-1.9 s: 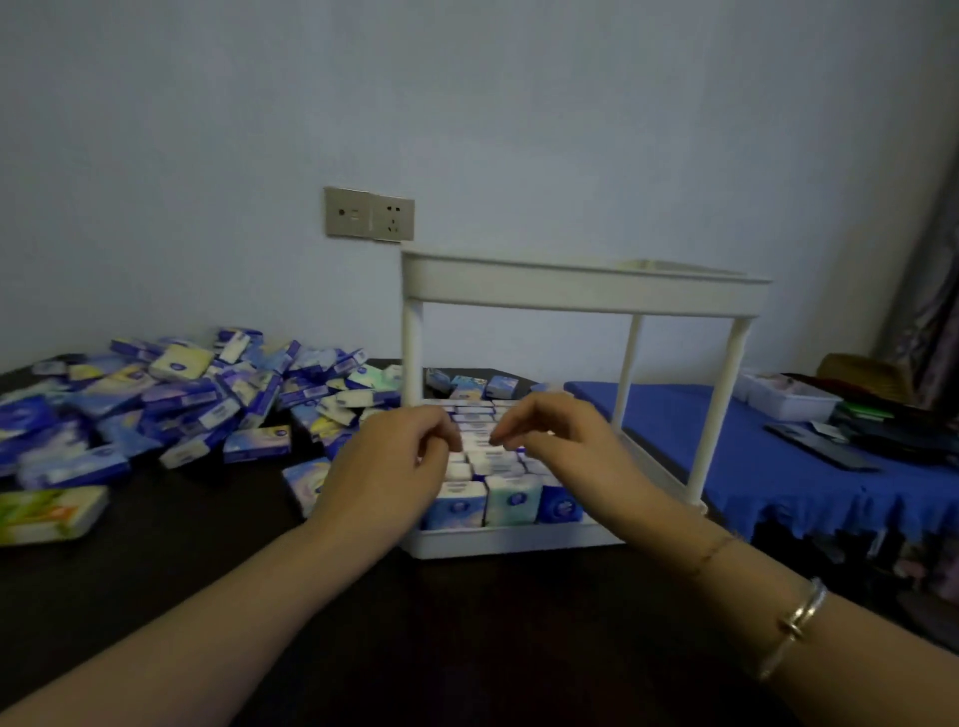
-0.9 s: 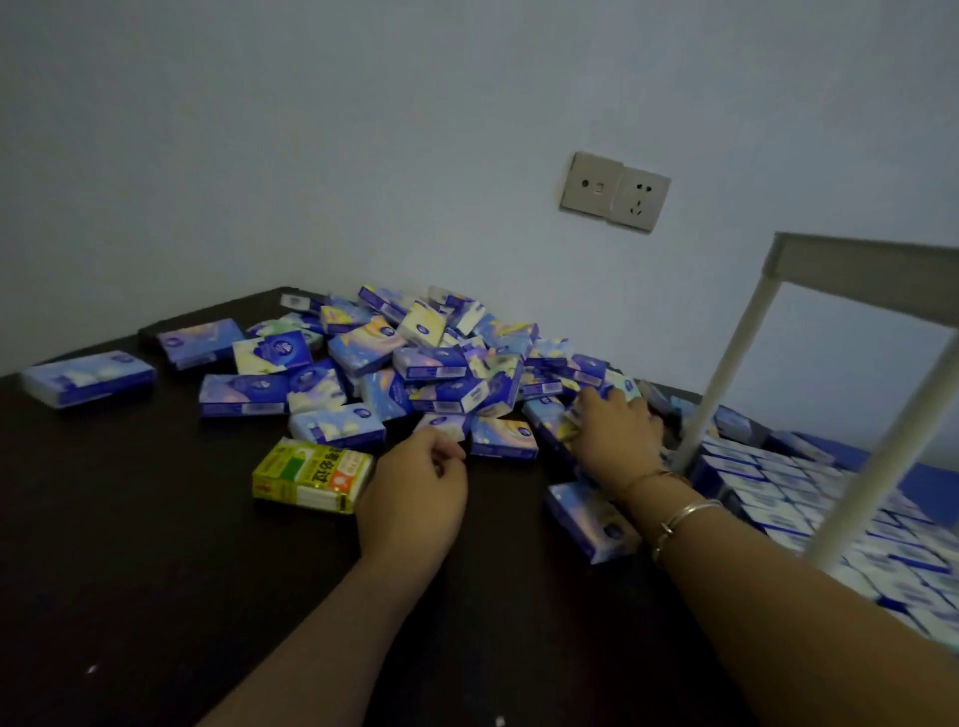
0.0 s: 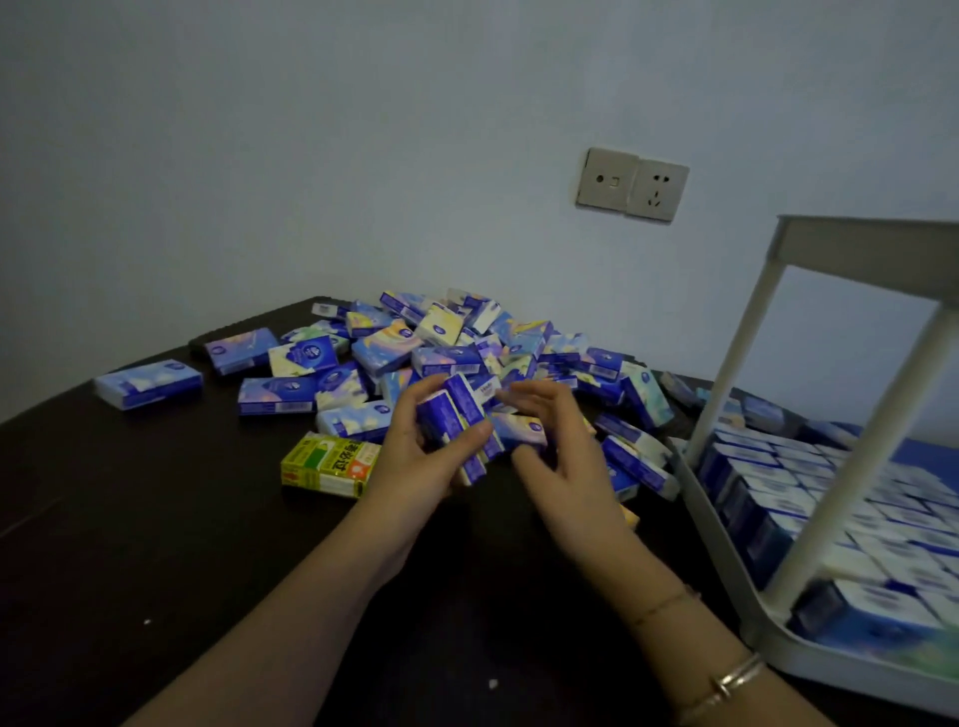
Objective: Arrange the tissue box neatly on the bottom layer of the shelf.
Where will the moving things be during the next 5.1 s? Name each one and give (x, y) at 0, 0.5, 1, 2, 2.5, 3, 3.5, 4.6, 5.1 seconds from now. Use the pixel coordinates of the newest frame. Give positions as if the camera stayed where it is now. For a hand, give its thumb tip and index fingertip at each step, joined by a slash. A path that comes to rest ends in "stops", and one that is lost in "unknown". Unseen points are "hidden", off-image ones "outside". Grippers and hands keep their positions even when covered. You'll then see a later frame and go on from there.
stack of dark blue tissue packs: (458, 424) (483, 455) (482, 454) (526, 425) outside outside outside outside outside
left hand: (488, 422)/(455, 372) (508, 492)/(471, 389) (512, 488)/(464, 406) (561, 463)/(532, 382) (908, 590)/outside outside outside (630, 591)/(627, 578) (389, 450)/(343, 396)
right hand: (515, 447)/(507, 391) (611, 478)/(612, 424) (610, 463)/(598, 434) (527, 394)/(528, 403) (911, 572)/(914, 449) outside outside (745, 589)/(697, 601) (453, 456)/(446, 404)

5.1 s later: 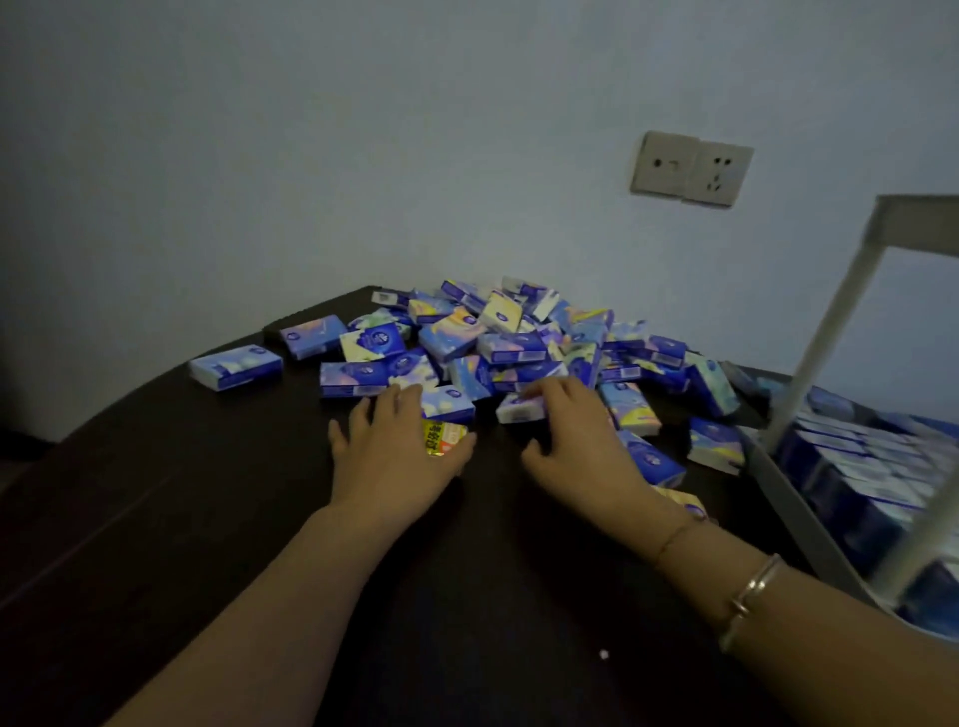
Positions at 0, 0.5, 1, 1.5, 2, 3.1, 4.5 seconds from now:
yellow-green tissue pack: (441, 438) (435, 439) (438, 448) (471, 462) (573, 476) hidden outside
light blue floral tissue pack: (445, 403) (456, 410) (457, 426) (506, 425) (618, 422) outside hidden
bunch of blue and white tissue packs: (527, 393) (513, 368) (536, 412) (582, 382) (655, 407) outside hidden
left hand: (469, 432)/(419, 380) (468, 439)/(439, 375) (465, 437)/(432, 413) (516, 462)/(499, 391) (638, 474)/(610, 394) outside outside
right hand: (531, 438)/(522, 388) (514, 396)/(533, 358) (532, 395)/(555, 361) (569, 366)/(592, 337) (666, 378)/(676, 395) outside outside

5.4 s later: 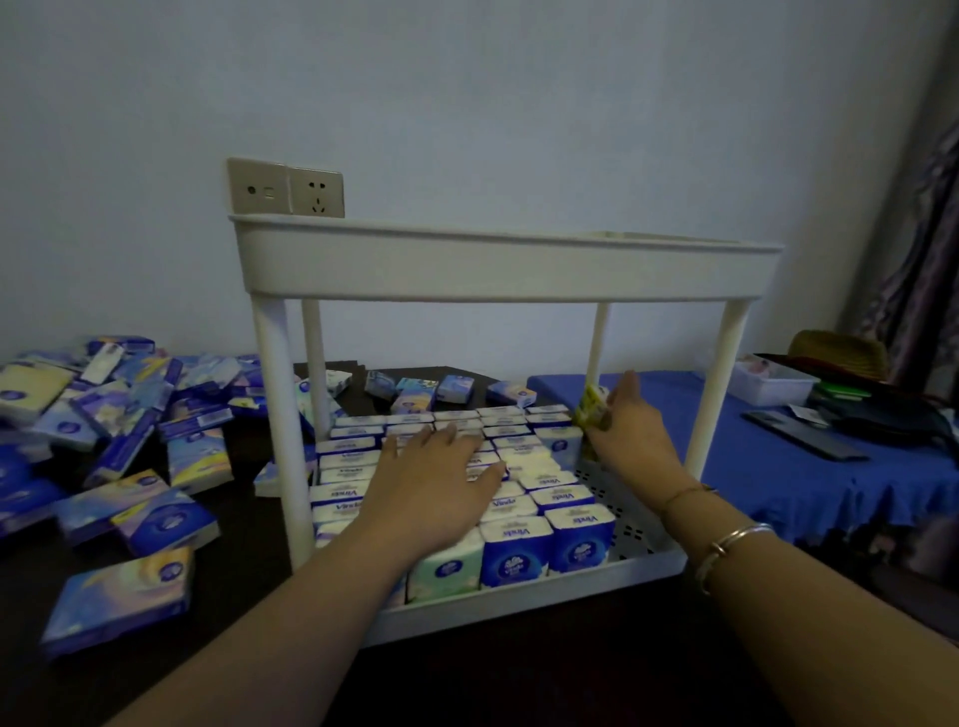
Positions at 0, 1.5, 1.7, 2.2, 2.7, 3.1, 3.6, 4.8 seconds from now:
blue and orange tissue pack: (120, 600) (120, 600) (125, 596) (98, 552) outside (29, 562) outside (59, 574)
dark blue tissue pack: (165, 523) (165, 523) (165, 523) (165, 523) (103, 532) (71, 594) (36, 545) (110, 529)
blue and yellow tissue pack: (274, 475) (274, 475) (274, 475) (274, 475) (274, 475) (274, 475) (191, 518) (128, 521)
left hand: (501, 460)/(483, 425) outside outside/(11, 574) (93, 596)/(89, 526) outside (66, 593)/(36, 528) (20, 543)/outside (57, 618)/(20, 477)
right hand: (589, 415)/(610, 395) (113, 604)/(72, 610) (127, 641)/(121, 550) (146, 518)/(169, 485) (66, 559)/(99, 509) (96, 546)/(93, 485) (176, 490)/(197, 469) (76, 476)/(108, 488)

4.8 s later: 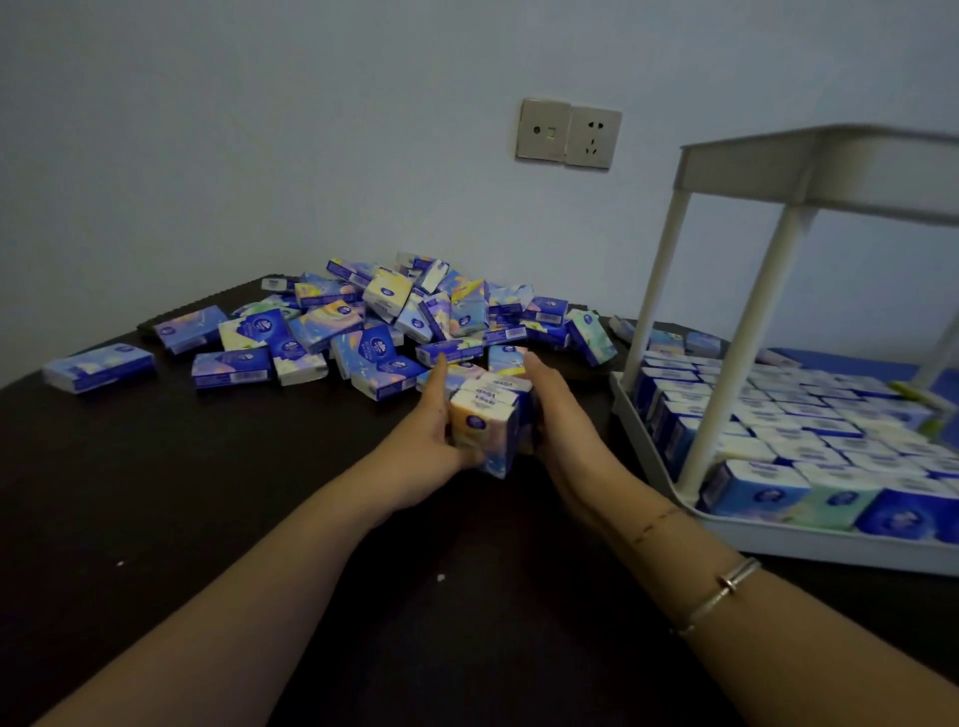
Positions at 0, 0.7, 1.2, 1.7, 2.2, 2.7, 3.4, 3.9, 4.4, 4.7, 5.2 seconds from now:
blue and orange tissue pack: (484, 426) (948, 448) outside (943, 443) (940, 443) (940, 443) hidden hidden hidden hidden hidden
dark blue tissue pack: (505, 402) (782, 361) outside hidden hidden hidden hidden hidden hidden hidden hidden
blue and yellow tissue pack: (518, 399) (936, 357) outside hidden hidden hidden hidden hidden hidden hidden hidden
dark blue and pink tissue pack: (388, 378) (388, 378) (388, 378) (388, 378) (388, 378) (388, 378) (388, 378) (388, 378) (400, 382) (387, 347) (358, 350)
light blue and yellow tissue pack: (508, 360) (508, 360) (508, 360) (508, 360) (508, 360) (508, 360) (508, 360) (508, 360) (504, 369) (499, 344) (403, 368)
left hand: (489, 456)/(449, 349) (908, 509)/(853, 396) (898, 420)/(846, 383) (864, 439)/(824, 391) (864, 440)/(823, 397) (905, 399)/(886, 399) (518, 419)/(574, 419) (368, 411)/(389, 387) (417, 387)/(377, 355) (412, 357)/(367, 328) (402, 336)/(367, 325)
right hand: (508, 354)/(497, 371) (902, 446)/(876, 366) outside (923, 458)/(924, 427) (910, 471)/(911, 469) outside (784, 444)/(769, 441) (478, 417)/(487, 370) (478, 392)/(487, 370) (478, 364)/(506, 324) (422, 388)/(419, 320)

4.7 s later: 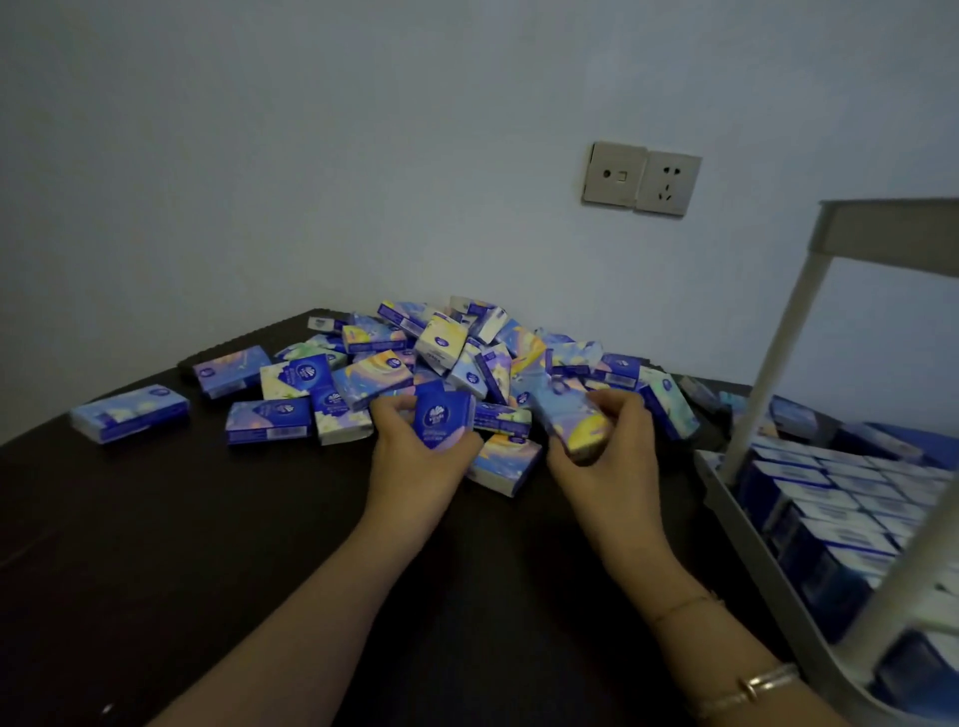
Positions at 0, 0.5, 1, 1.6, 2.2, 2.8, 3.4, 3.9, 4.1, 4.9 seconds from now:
dark blue and pink tissue pack: (444, 415) (411, 417) (436, 433) (747, 550) outside outside outside outside outside outside
light blue and yellow tissue pack: (571, 417) (459, 439) (458, 438) (769, 548) outside outside outside outside outside hidden
pastel blue and peach tissue pack: (503, 463) (503, 463) (521, 481) (791, 572) outside outside outside outside outside hidden
left hand: (471, 428)/(422, 390) (464, 405)/(421, 386) (469, 426)/(422, 384) (860, 626)/(747, 455) outside outside outside outside outside outside
right hand: (548, 441)/(585, 396) (488, 475)/(488, 392) (500, 495)/(525, 464) (821, 517)/(752, 490) outside outside outside outside outside outside

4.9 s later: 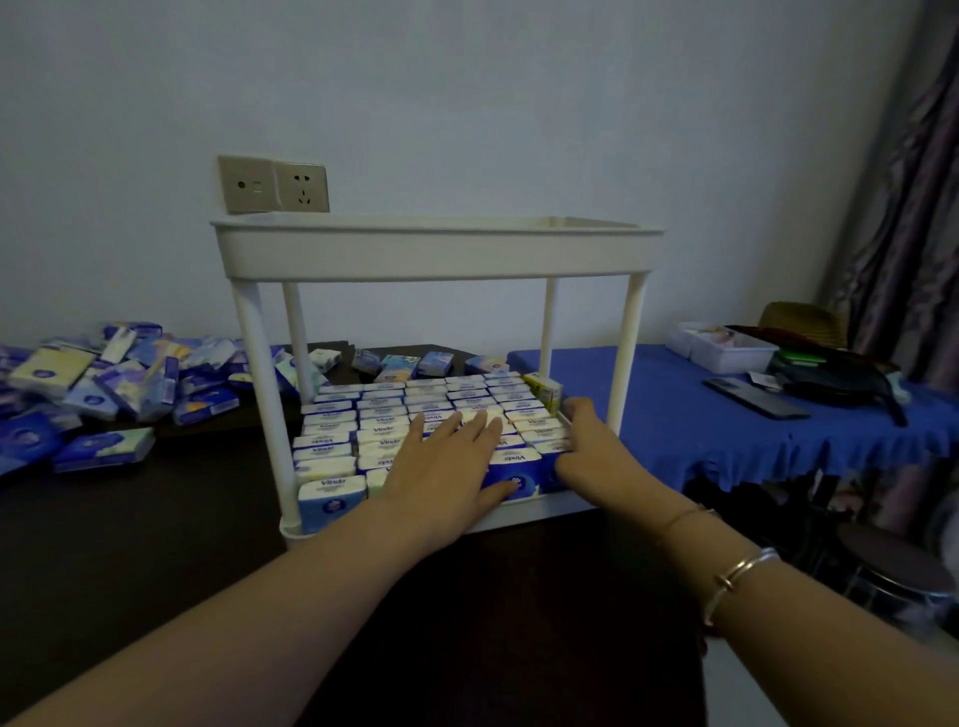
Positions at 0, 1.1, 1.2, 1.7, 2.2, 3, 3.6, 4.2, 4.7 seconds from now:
green and blue tissue pack: (103, 450) (103, 450) (103, 450) (81, 454) (93, 433) (115, 446) (324, 542) (481, 503) (467, 522)
dark blue swirl tissue pack: (24, 441) (24, 441) (24, 441) (37, 451) (45, 431) (86, 454) (283, 520) (436, 489) (414, 477)
pink, yellow and blue tissue pack: outside outside outside outside outside outside (42, 564) (333, 506) (347, 472)
left hand: (521, 475)/(502, 408) outside outside (31, 448)/outside outside outside (102, 499)/(70, 432) (350, 507)/(360, 453) (336, 506)/(368, 436)
right hand: (550, 457)/(552, 405) (11, 519)/outside (39, 491)/(37, 444) (47, 456)/(83, 418) (79, 421)/(88, 422) (60, 453)/(92, 405) (267, 531)/(288, 476) (434, 491)/(434, 448) (414, 472)/(413, 429)

